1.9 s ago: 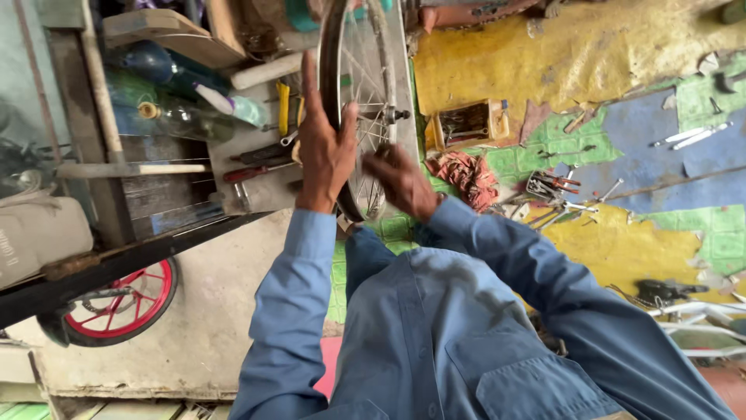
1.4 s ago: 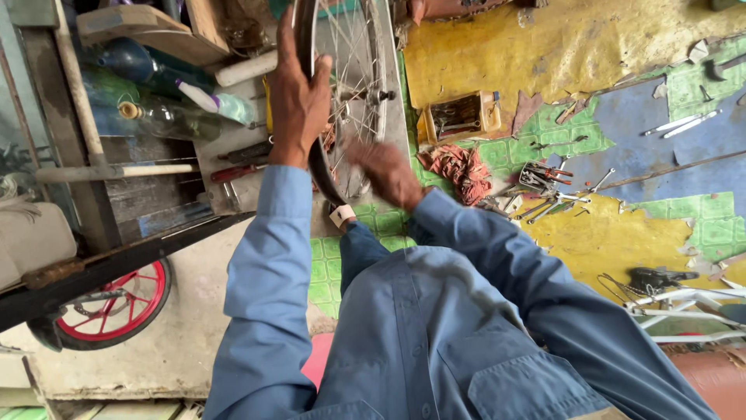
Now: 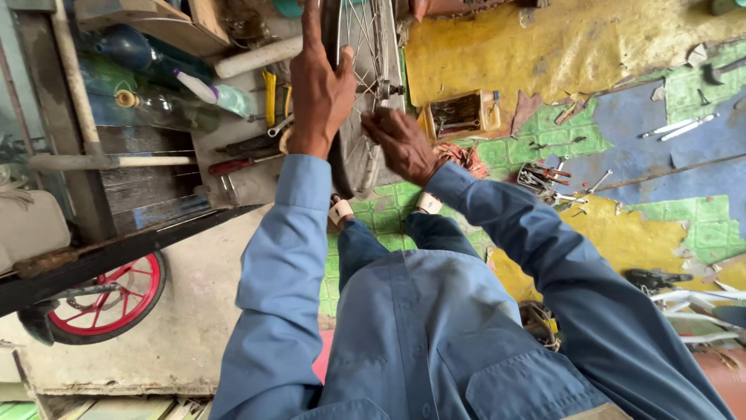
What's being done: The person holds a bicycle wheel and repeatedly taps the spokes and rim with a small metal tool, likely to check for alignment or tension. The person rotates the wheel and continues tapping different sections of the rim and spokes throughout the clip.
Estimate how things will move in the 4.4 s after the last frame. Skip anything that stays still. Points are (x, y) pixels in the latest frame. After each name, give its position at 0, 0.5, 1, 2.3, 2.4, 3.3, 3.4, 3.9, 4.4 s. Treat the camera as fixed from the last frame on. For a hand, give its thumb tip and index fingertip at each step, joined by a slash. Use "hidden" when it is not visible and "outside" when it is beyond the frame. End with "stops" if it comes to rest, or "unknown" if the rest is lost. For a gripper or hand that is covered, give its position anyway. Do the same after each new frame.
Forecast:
spoked bicycle wheel: (354, 86) (352, 86) (349, 88) (354, 90) (351, 87) (336, 85) (338, 83) (347, 86) (344, 86)
small dark scrubbing tool: hidden (378, 105) (375, 137) (359, 177) (369, 171) (355, 146) (356, 145) (342, 148) (362, 121)
left hand: (352, 46)/outside (342, 49)/outside (334, 46)/outside (334, 67)/(299, 11) (335, 55)/outside (311, 47)/outside (315, 47)/outside (324, 43)/outside (326, 46)/outside
right hand: (376, 122)/(361, 107) (381, 125)/(366, 100) (376, 160)/(353, 140) (363, 179)/(361, 185) (372, 174)/(361, 165) (349, 178)/(338, 141) (350, 175)/(339, 138) (340, 167)/(328, 149) (352, 151)/(340, 141)

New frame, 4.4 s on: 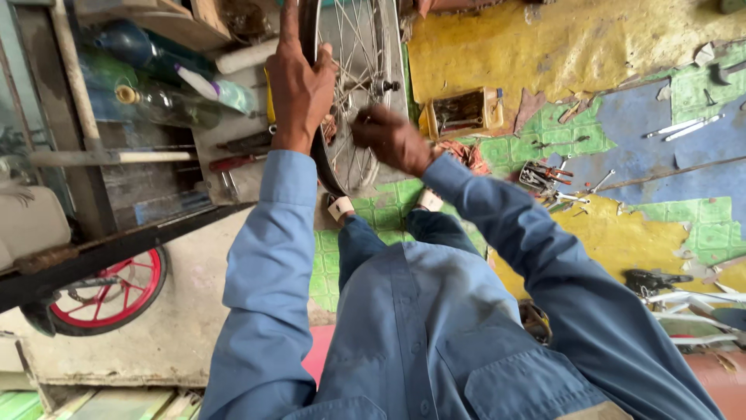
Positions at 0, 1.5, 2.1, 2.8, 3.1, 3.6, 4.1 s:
small dark scrubbing tool: (362, 120) hidden (350, 117) (349, 104) (352, 103) (340, 83) (346, 100)
left hand: (327, 45)/outside (322, 49)/outside (318, 58)/(276, 11) (320, 50)/(282, 13) (320, 51)/(284, 16) (320, 44)/(282, 7) (310, 48)/(275, 16)
right hand: (353, 150)/(340, 140) (351, 164)/(338, 154) (358, 103)/(348, 86) (345, 85)/(336, 78) (340, 88)/(340, 91) (344, 83)/(339, 80) (343, 84)/(332, 86)

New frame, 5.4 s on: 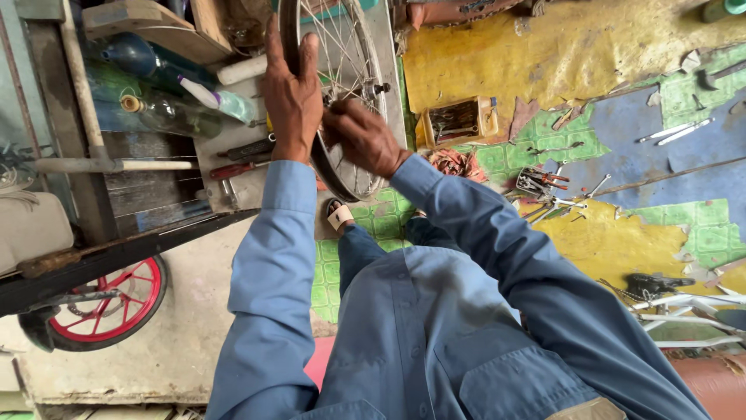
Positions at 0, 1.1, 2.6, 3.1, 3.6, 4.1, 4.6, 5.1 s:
spoked bicycle wheel: (335, 91) (343, 88) (354, 88) (354, 103) (346, 102) (340, 105) stops
small dark scrubbing tool: (331, 131) (390, 131) (379, 159) (365, 187) (350, 160) (342, 164) (333, 168) (365, 140)
left hand: (313, 38)/(269, 8) (334, 36)/(283, 1) (350, 33)/outside (349, 78)/(317, 61) (331, 64)/(297, 47) (327, 64)/(301, 57) (324, 67)/(292, 52) (332, 67)/(296, 52)
right hand: (345, 120)/(334, 107) (388, 116)/(385, 113) (375, 153)/(365, 147) (358, 172)/(347, 170) (343, 150)/(333, 139) (346, 152)/(330, 138) (344, 158)/(329, 149) (369, 135)/(359, 122)

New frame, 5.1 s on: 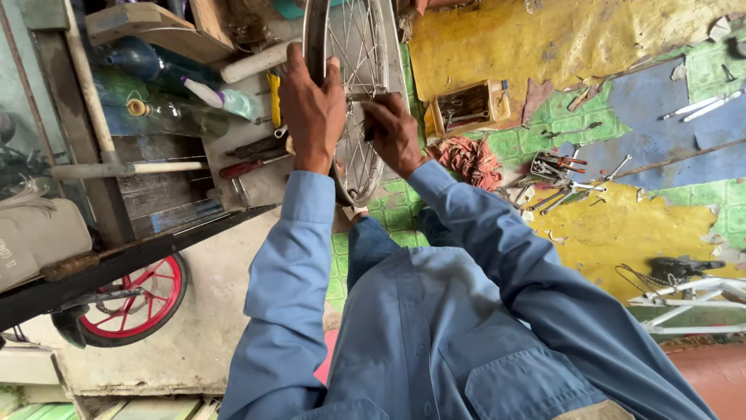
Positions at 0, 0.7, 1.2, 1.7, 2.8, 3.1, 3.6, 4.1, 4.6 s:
small dark scrubbing tool: (371, 129) (369, 129) (373, 128) (375, 142) (360, 114) (360, 118) (361, 105) (353, 115) (345, 112)
left hand: (333, 54)/(295, 41) (321, 59)/(287, 45) (325, 60)/(293, 48) (309, 61)/(279, 46) (312, 69)/(291, 62) (313, 74)/(295, 72) (319, 69)/(291, 55) (327, 62)/(301, 58) (292, 54)/(303, 67)
right hand: (375, 123)/(364, 110) (376, 117)/(372, 104) (372, 111)/(371, 106) (375, 130)/(365, 122) (360, 93)/(356, 83) (360, 99)/(361, 94) (370, 89)/(363, 81) (353, 97)/(349, 84) (344, 104)/(331, 85)

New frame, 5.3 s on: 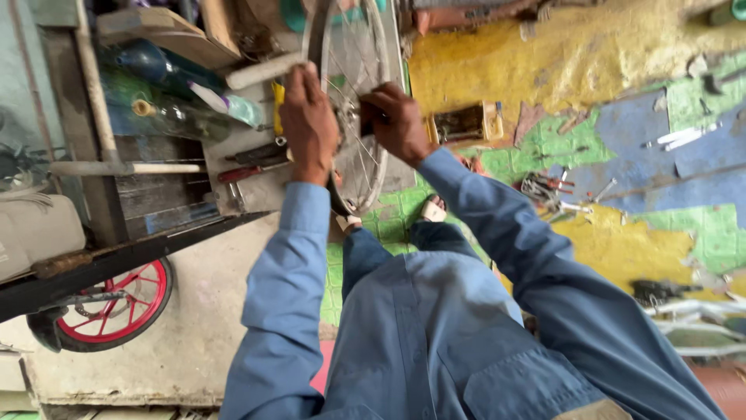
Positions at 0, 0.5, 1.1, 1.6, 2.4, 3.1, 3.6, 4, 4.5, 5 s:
spoked bicycle wheel: (350, 105) (349, 107) (359, 94) (359, 97) (346, 94) (357, 90) (362, 95) (349, 96) (357, 99) (357, 104)
small dark scrubbing tool: (367, 120) (367, 101) (390, 211) hidden hidden hidden hidden hidden hidden hidden
small orange rag: (335, 162) (335, 162) (335, 162) (310, 173) (294, 216) (346, 84) (366, 75) (372, 87) (354, 79) (372, 53)
left hand: (308, 62)/(311, 66) (307, 58)/(313, 70) (313, 16)/(309, 4) (334, 21)/(346, 21) (309, 30)/(327, 38) (326, 34)/(334, 50) (332, 37)/(338, 44) (315, 49)/(323, 68) (327, 51)/(331, 70) (330, 59)/(335, 81)
right hand: (368, 104)/(357, 93) (365, 84)/(357, 85) (385, 197)/(388, 194) (295, 176)/(297, 169) (343, 204)/(343, 197) (356, 85)/(352, 70) (361, 50)/(358, 34) (392, 53)/(385, 47) (361, 55)/(363, 44) (365, 2)/(369, 30)

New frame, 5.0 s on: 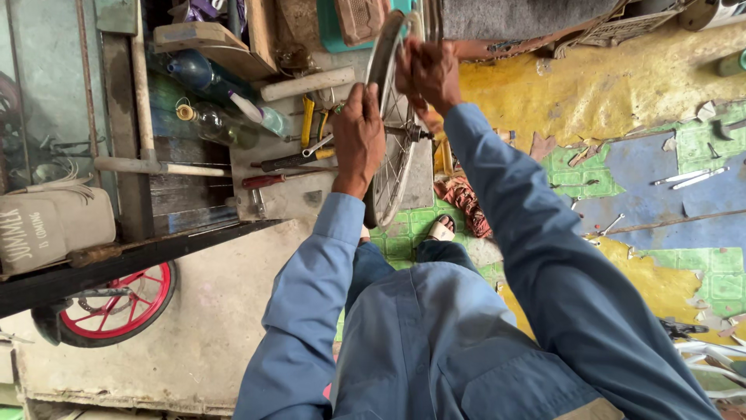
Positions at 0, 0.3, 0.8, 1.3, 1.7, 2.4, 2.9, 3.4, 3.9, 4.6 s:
spoked bicycle wheel: (390, 126) (393, 123) (384, 118) (387, 120) (383, 118) (393, 117) (396, 117) (384, 117) (379, 123) (375, 134)
small orange rag: (414, 82) (442, 84) (386, 167) (409, 153) (410, 175) (407, 165) (414, 158) (416, 160) (417, 151) (413, 152)
left hand: (370, 84)/(371, 104) (377, 78)/(373, 95) (357, 70)/(363, 81) (364, 67)/(368, 79) (350, 62)/(362, 77) (370, 56)/(375, 72) (378, 51)/(383, 63) (354, 57)/(365, 70) (343, 76)/(353, 80) (332, 111)/(341, 105)
right hand: (404, 34)/(404, 59) (443, 65)/(438, 78) (385, 166)/(380, 152) (424, 148)/(416, 145) (427, 163)/(415, 159) (413, 155)/(407, 158) (419, 143)/(417, 147) (421, 146)/(418, 151) (419, 141)/(418, 131) (412, 137)/(405, 131)

